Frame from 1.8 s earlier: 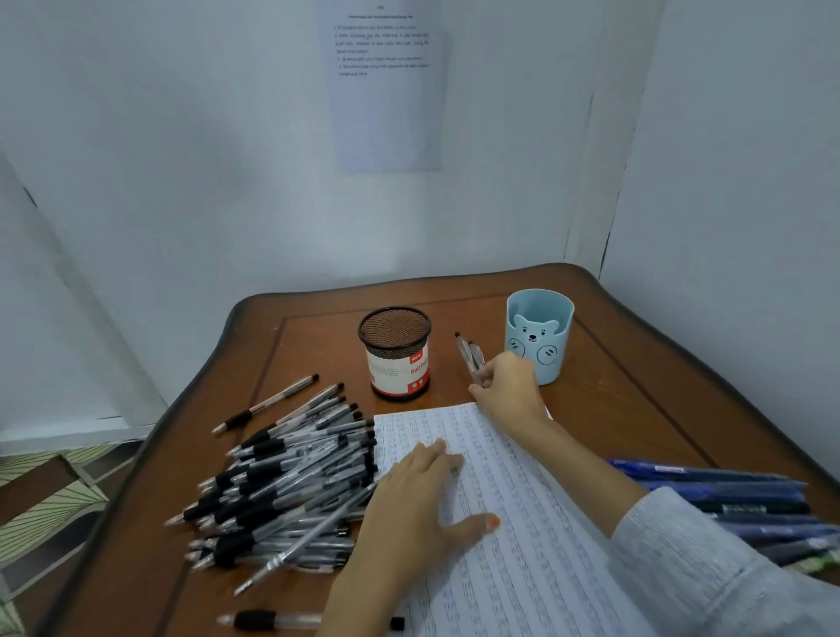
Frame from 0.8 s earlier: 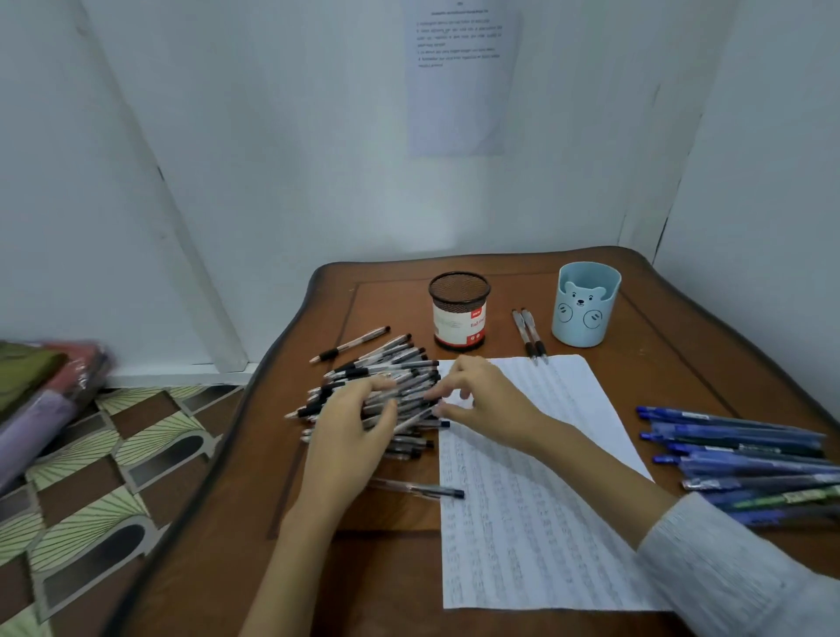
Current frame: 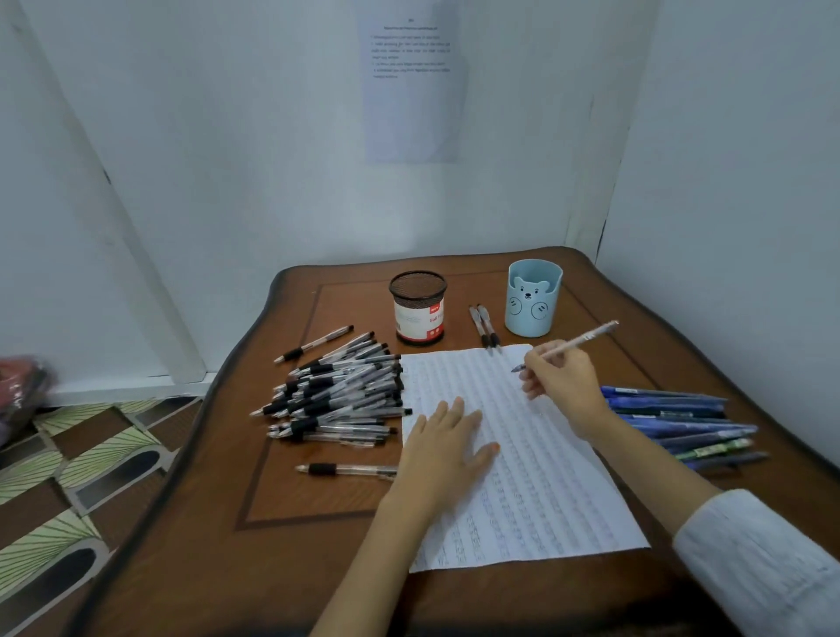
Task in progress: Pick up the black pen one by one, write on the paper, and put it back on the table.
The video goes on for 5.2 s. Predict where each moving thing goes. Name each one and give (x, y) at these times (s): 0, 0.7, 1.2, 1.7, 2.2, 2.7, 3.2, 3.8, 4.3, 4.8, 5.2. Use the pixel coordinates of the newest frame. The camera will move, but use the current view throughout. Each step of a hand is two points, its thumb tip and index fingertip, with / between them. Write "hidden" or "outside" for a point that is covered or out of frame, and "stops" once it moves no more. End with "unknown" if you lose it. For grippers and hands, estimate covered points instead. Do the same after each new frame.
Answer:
slim white pen: (567, 345) (573, 354) (552, 325) (545, 326) (547, 324) (480, 320) outside outside outside hidden hidden
sheet of paper with handwriting: (505, 449) (492, 492) (495, 477) stops
left hand: (493, 436)/(478, 396) (504, 412)/(502, 380) (527, 415)/(513, 379) (529, 415)/(515, 379) (527, 416)/(515, 380) (424, 362)/(429, 361) outside outside outside (223, 474)/(235, 474) (323, 435)/(330, 433)
right hand: (527, 357)/(526, 360) (524, 356)/(520, 369) (516, 330)/(525, 346) (520, 344)/(527, 354) (522, 343)/(527, 351) (473, 306)/(465, 327) (113, 564)/(126, 543) outside outside (303, 452)/(299, 450) (347, 484)/(364, 485)

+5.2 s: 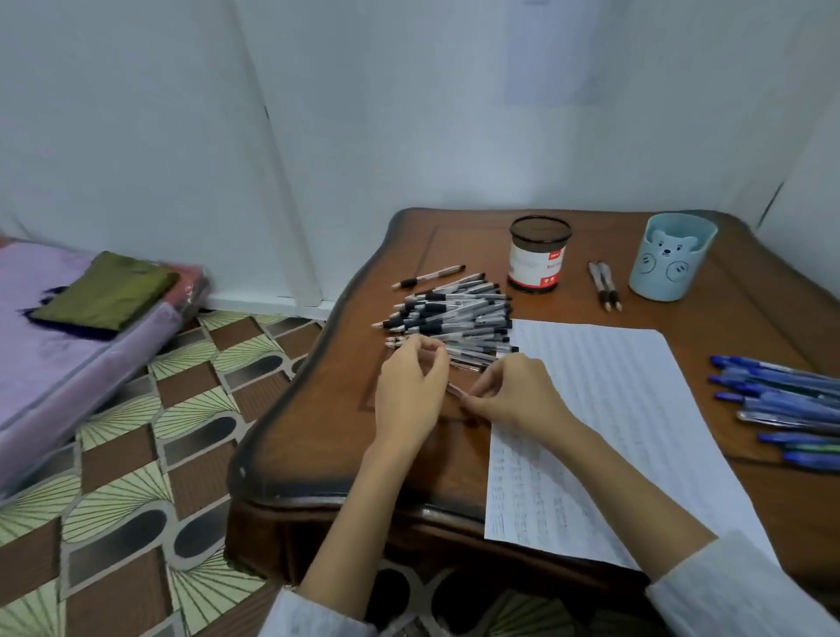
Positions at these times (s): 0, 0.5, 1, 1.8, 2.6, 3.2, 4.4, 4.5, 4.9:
clear pen with black grip: (459, 391) (599, 299) (740, 332) (719, 302) (680, 291) (684, 291) (687, 288) (687, 288) (700, 285)
left hand: (440, 346)/(446, 346) (514, 323)/(521, 321) (617, 343)/(618, 332) (634, 366)/(619, 338) (637, 360)/(627, 334) stops
right hand: (455, 395)/(469, 400) (609, 288)/(611, 282) (769, 274)/(768, 301) (653, 289)/(655, 312) (638, 304)/(647, 315) (639, 307)/(647, 318) (641, 304)/(651, 314) (641, 307)/(653, 316) (648, 293)/(657, 308)

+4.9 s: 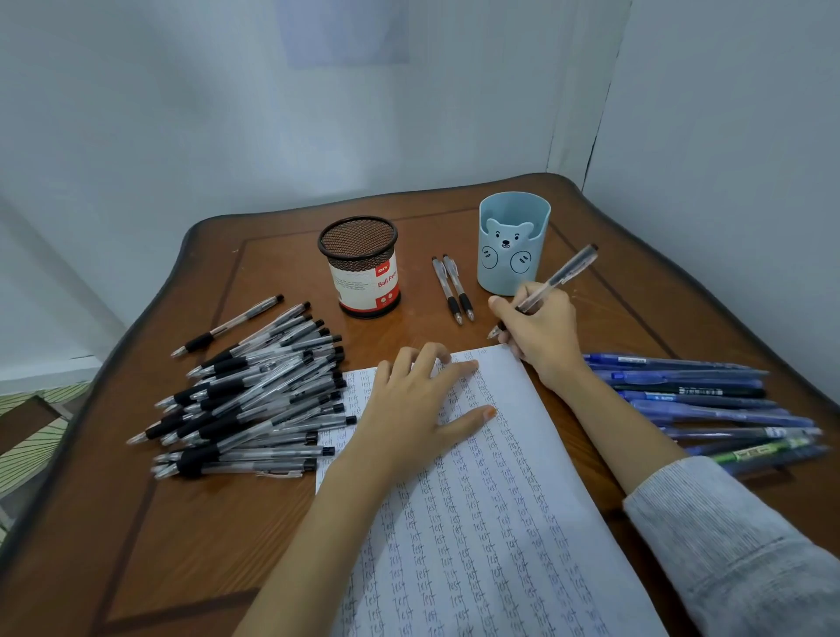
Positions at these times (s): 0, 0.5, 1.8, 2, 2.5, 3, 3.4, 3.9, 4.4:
clear pen with black grip: (545, 289) (521, 313) (463, 285) stops
clear pen with black grip: hidden hidden hidden hidden (305, 427) (388, 367) (555, 367) (542, 327) (530, 297)
left hand: (493, 407)/(480, 356) (470, 391)/(466, 359) (457, 409)/(450, 360) (434, 377)/(437, 360) (271, 453)/(289, 425) (302, 440)/(316, 414) (428, 406)/(428, 376) (472, 400)/(466, 369) (471, 395)/(474, 360)
right hand: (495, 297)/(507, 317) (511, 275)/(502, 277) (485, 289)/(476, 280) (479, 309)/(465, 304) (336, 429)/(342, 414) (419, 315)/(410, 324) (561, 292)/(547, 284) (568, 289)/(499, 315) (473, 297)/(491, 326)

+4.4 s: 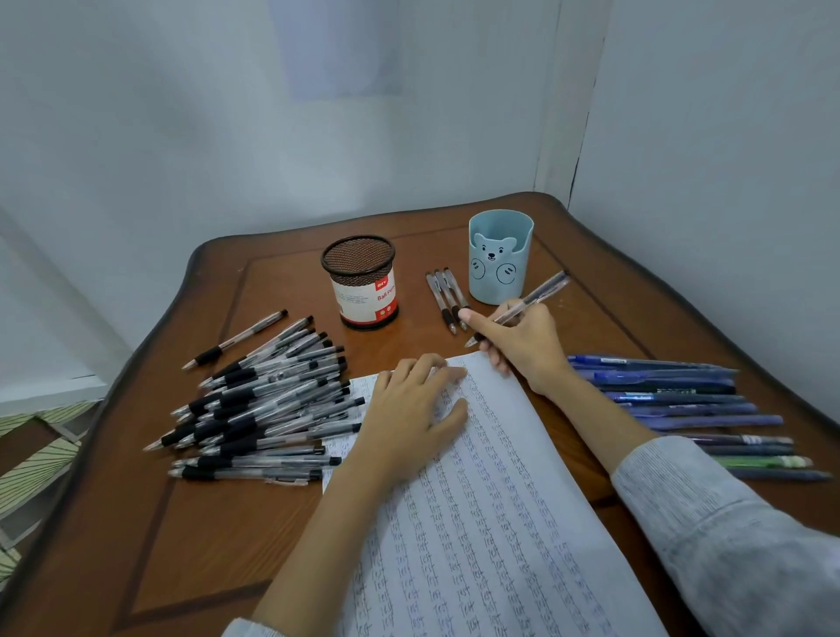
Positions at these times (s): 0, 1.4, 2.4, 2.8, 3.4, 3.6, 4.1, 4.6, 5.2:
clear pen with black grip: (518, 307) (521, 309) (532, 298) (497, 306) (486, 314) (485, 305) (457, 293) (469, 298) (469, 298)
left hand: (466, 398)/(469, 367) (468, 396)/(470, 366) (467, 398)/(470, 365) (466, 398)/(469, 364) (465, 394)/(458, 365) (465, 394)/(458, 363) (466, 394)/(455, 361) (439, 400)/(438, 377) (302, 462)/(307, 431)
right hand: (467, 308)/(484, 334) (487, 320)/(498, 335) (506, 285)/(499, 298) (487, 289)/(484, 289) (468, 305)/(483, 292) (487, 305)/(479, 288) (456, 298)/(459, 303) (457, 346)/(443, 346) (354, 413)/(351, 409)

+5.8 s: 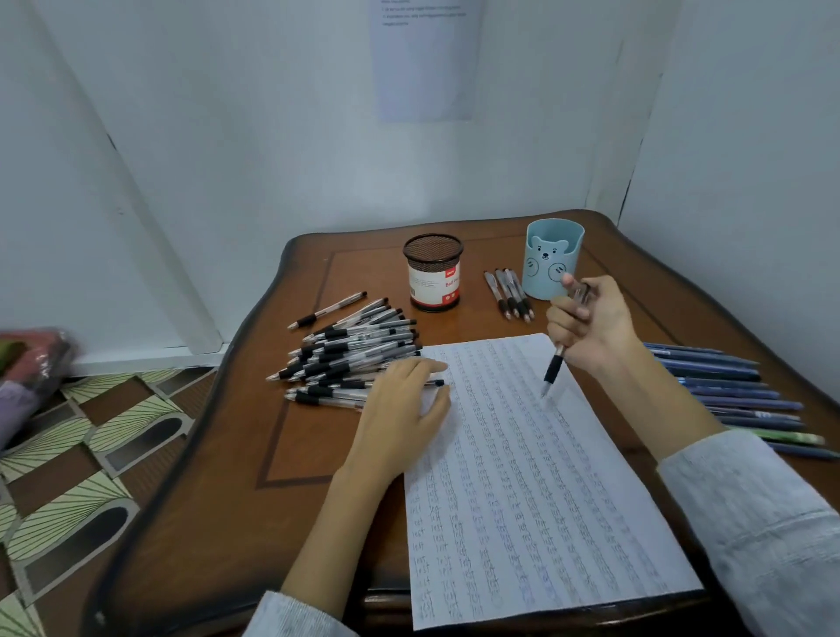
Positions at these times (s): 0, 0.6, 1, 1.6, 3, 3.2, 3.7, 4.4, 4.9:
clear pen with black grip: (566, 338) (577, 318) (576, 294) (568, 301) (572, 301) (573, 300) (553, 316) (538, 305) (518, 285)
left hand: (447, 384)/(449, 363) (519, 363)/(518, 343) (523, 364)/(520, 348) (524, 364)/(521, 346) (526, 364)/(528, 345) (524, 365)/(528, 343) (513, 356)/(507, 339) (511, 355)/(500, 336) (512, 353)/(499, 336)
right hand: (576, 278)/(558, 280) (562, 299)/(541, 311) (542, 287)/(547, 309) (533, 309)/(541, 325) (537, 311)/(548, 325) (537, 311)/(548, 323) (541, 288)/(534, 294) (535, 307)/(529, 286) (500, 286)/(508, 281)

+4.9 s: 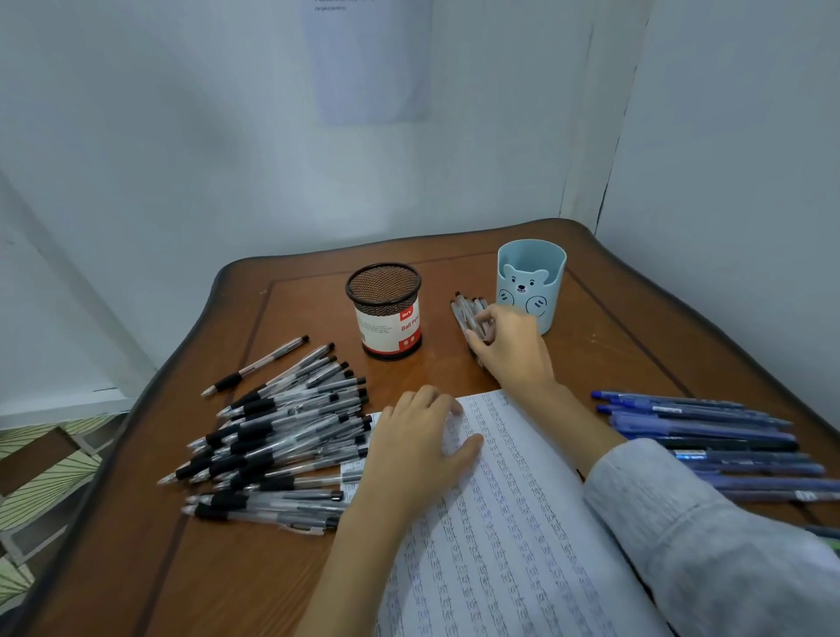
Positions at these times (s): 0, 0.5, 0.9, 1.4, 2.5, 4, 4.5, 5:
clear pen with black grip: hidden hidden hidden (326, 476) (570, 387) (556, 356) stops
left hand: (486, 424)/(469, 396) (484, 426)/(466, 398) (415, 461)/(418, 436) (310, 514)/(320, 483) (500, 453)/(492, 418) (505, 445)/(499, 409) stops
right hand: (469, 325)/(478, 317) (499, 343)/(493, 346) (454, 422)/(438, 421) (367, 466)/(372, 460) (578, 349)/(529, 376) (517, 366)/(533, 384) stops

